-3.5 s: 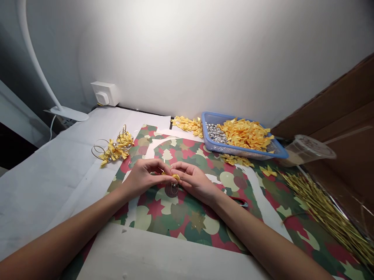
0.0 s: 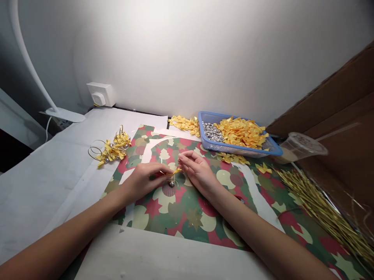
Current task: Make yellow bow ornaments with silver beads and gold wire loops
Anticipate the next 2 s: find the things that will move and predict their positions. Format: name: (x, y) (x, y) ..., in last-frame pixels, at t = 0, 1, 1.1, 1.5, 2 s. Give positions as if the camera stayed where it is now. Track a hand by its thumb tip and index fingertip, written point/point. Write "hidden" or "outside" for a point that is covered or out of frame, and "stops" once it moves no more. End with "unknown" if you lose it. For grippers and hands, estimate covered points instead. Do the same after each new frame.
yellow bow ornament with silver bead and gold wire: (174, 175) (172, 166) (171, 167) (172, 173) (170, 176)
left hand: (170, 175)/(172, 176) (163, 164)/(169, 161) (164, 164)/(169, 163) (164, 167)/(168, 169) (164, 168)/(169, 170)
right hand: (180, 155)/(182, 158) (187, 148)/(189, 150) (186, 148)/(188, 150) (182, 150)/(185, 152) (173, 176)/(178, 179)

